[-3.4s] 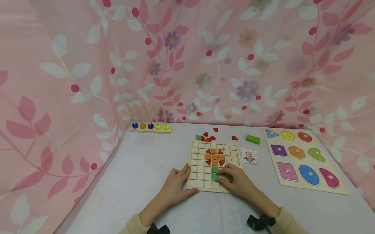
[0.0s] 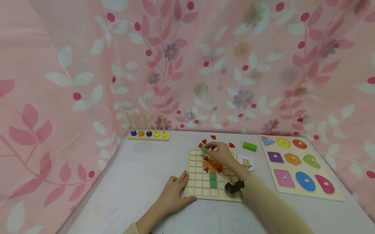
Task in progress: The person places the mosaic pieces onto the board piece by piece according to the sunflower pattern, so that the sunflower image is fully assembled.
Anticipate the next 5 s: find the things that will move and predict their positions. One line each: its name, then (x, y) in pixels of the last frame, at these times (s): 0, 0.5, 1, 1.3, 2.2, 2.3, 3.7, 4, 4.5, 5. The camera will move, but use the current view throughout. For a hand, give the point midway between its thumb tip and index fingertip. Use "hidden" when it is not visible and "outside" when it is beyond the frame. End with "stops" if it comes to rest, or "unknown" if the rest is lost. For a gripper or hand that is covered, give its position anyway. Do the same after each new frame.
green square tile: (204, 148) (213, 170) (217, 185) (217, 188) (214, 191) stops
right hand: (203, 150) (212, 172) (219, 189) (218, 192) (215, 196) (215, 196) (231, 145) stops

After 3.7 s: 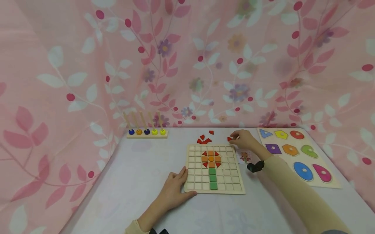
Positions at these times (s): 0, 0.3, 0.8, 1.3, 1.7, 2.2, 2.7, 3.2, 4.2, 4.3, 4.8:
red quarter-circle tile: (230, 139) (229, 138) (229, 139) (228, 138) (227, 138) (226, 140) (224, 145) (223, 152) (221, 170) stops
right hand: (229, 140) (228, 140) (229, 138) (227, 138) (227, 138) (225, 141) (224, 146) (223, 153) (219, 171) stops

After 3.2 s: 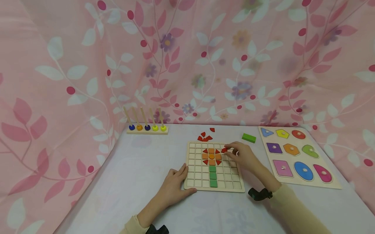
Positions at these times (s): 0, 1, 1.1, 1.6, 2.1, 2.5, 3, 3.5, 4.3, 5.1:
red quarter-circle tile: (224, 150) (222, 169) stops
right hand: (224, 152) (220, 170) (220, 170) (219, 171) (219, 170) (220, 162) (215, 144) (211, 138) (207, 136) (210, 134)

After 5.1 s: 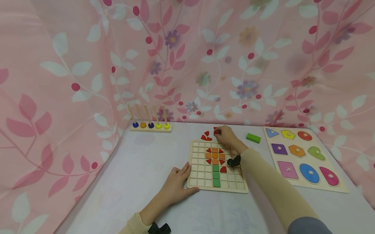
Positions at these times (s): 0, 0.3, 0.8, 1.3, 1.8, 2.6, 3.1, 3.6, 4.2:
red quarter-circle tile: (216, 133) (217, 133) (220, 134) (224, 144) (227, 152) (232, 169) stops
right hand: (214, 134) (215, 133) (217, 135) (221, 145) (225, 154) (229, 172) (228, 170) (228, 170) (231, 163)

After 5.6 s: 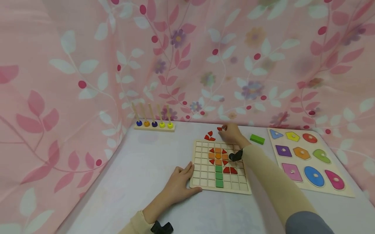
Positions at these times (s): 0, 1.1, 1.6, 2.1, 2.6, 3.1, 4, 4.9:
red quarter-circle tile: (220, 129) (220, 129) (222, 127) (222, 129) (221, 129) (223, 135) (228, 173) (227, 175)
right hand: (220, 130) (218, 130) (220, 130) (222, 130) (219, 131) (221, 138) (226, 175) (233, 164)

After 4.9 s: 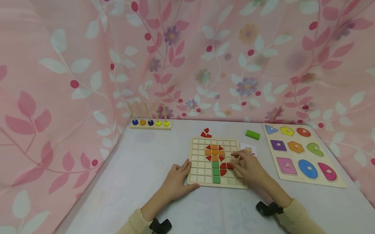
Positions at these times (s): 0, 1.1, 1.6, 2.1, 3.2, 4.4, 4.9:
red quarter-circle tile: (203, 135) (203, 135) (203, 135) (203, 135) (204, 134) (207, 156) (208, 165)
left hand: (194, 174) (192, 166) (189, 137) (198, 131) (202, 135) (206, 158) (208, 167)
right hand: (230, 161) (239, 179) stops

